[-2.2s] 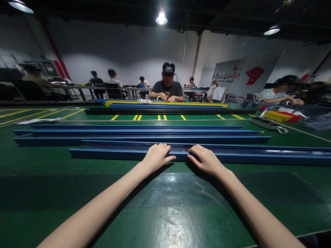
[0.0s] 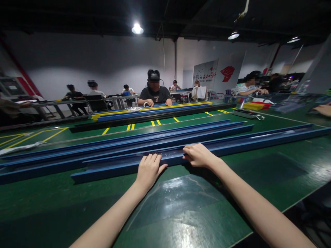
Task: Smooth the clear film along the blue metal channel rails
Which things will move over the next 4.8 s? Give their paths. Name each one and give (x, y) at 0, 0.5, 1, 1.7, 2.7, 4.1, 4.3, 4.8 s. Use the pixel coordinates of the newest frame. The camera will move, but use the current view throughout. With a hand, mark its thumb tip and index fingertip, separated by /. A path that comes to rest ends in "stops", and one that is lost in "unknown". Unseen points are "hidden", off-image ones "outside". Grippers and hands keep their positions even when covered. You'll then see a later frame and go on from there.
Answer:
blue metal channel rail: (217, 148) (217, 148) (217, 148) (217, 148) (217, 148) (228, 148) (230, 147) (231, 147)
left hand: (166, 164)/(161, 159) (165, 164)/(159, 158) (166, 164)/(159, 160) (166, 164)/(159, 160) (167, 163)/(159, 161) (155, 166)/(155, 163) (150, 167)/(149, 164) (150, 168)/(147, 164)
right hand: (185, 156)/(187, 157) (183, 160)/(187, 159) (182, 161)/(185, 159) (181, 162)/(175, 153) (180, 161)/(175, 153) (187, 157)/(188, 157) (189, 156)/(190, 157) (183, 159)/(186, 158)

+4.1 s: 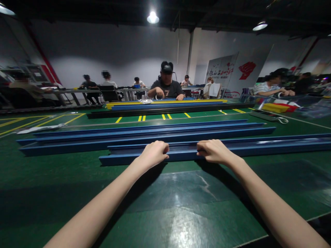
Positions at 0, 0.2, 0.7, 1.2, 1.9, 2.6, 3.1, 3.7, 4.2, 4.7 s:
left hand: (167, 157)/(166, 155) (162, 157)/(161, 154) (162, 158)/(159, 154) (162, 159)/(158, 155) (163, 162)/(162, 156) stops
right hand: (200, 152)/(200, 153) (202, 152)/(203, 153) (195, 154)/(198, 153) (191, 157)/(192, 154) (191, 157)/(188, 152) (191, 157)/(188, 152) (191, 157)/(188, 152) (190, 156)/(190, 153) stops

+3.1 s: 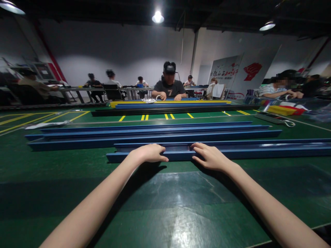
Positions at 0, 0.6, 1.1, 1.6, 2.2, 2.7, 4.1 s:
left hand: (169, 161)/(165, 156) (169, 160)/(165, 156) (169, 160)/(165, 156) (168, 160)/(165, 155) (168, 159)/(164, 156) (169, 160)/(165, 155) (164, 158)/(163, 150)

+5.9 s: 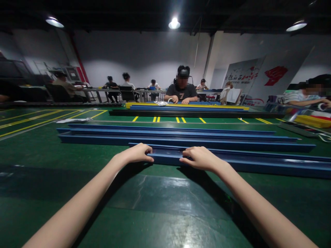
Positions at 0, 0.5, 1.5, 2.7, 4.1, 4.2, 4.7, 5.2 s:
blue metal channel rail: (274, 164) (274, 164) (274, 164) (274, 164) (274, 164) (274, 164) (278, 163) (265, 162)
left hand: (154, 160)/(149, 159) (150, 159)/(145, 155) (143, 161)/(139, 157) (131, 162)/(132, 157) (159, 167)/(159, 161) (163, 166)/(162, 160) (200, 166)/(197, 161) (196, 163)/(195, 160)
right hand: (181, 159)/(187, 161) (172, 158)/(176, 157) (172, 160)/(176, 160) (161, 165)/(161, 161) (177, 165)/(177, 163) (186, 165)/(186, 163) (226, 165)/(230, 169) (215, 162)/(218, 166)

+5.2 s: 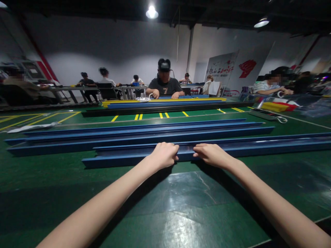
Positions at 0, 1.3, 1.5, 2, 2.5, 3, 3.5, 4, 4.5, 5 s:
blue metal channel rail: (230, 149) (170, 151) (165, 151) (159, 149) (157, 147) (165, 148) (169, 137) stops
left hand: (177, 157)/(175, 155) (164, 154)/(163, 152) (158, 154)/(158, 153) (151, 153)/(149, 152) (154, 140)/(152, 137) (152, 138)/(150, 140) (150, 136)/(150, 136) (153, 131)/(153, 132) (155, 129)/(153, 130) (156, 128)/(154, 130)
right hand: (195, 154)/(198, 157) (178, 152)/(179, 152) (186, 152)/(188, 151) (196, 148)/(200, 147) (185, 148)/(189, 145) (187, 139)/(188, 137) (185, 136)/(188, 136) (185, 131)/(187, 131) (184, 129)/(185, 129) (185, 128)/(186, 128)

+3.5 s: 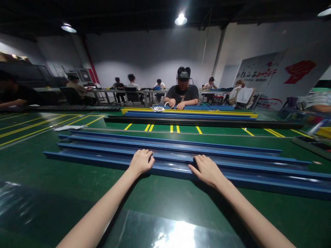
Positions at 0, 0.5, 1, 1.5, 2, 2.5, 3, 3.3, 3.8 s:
blue metal channel rail: (156, 143) (156, 143) (156, 143) (156, 143) (156, 143) (156, 143) (166, 139) (166, 135) (157, 143)
left hand: (152, 156)/(153, 155) (157, 149)/(157, 149) (160, 148)/(158, 148) (160, 147)/(159, 148) (162, 150)/(160, 151) (166, 139)/(168, 133) (167, 145)/(169, 135) (166, 139)/(166, 128) (154, 151)/(157, 135)
right hand: (189, 165)/(195, 163) (191, 156)/(195, 155) (192, 152)/(194, 151) (193, 152)/(195, 150) (197, 156)/(198, 153) (194, 140)/(194, 136) (191, 144)/(193, 137) (191, 138)/(193, 129) (194, 146)/(198, 136)

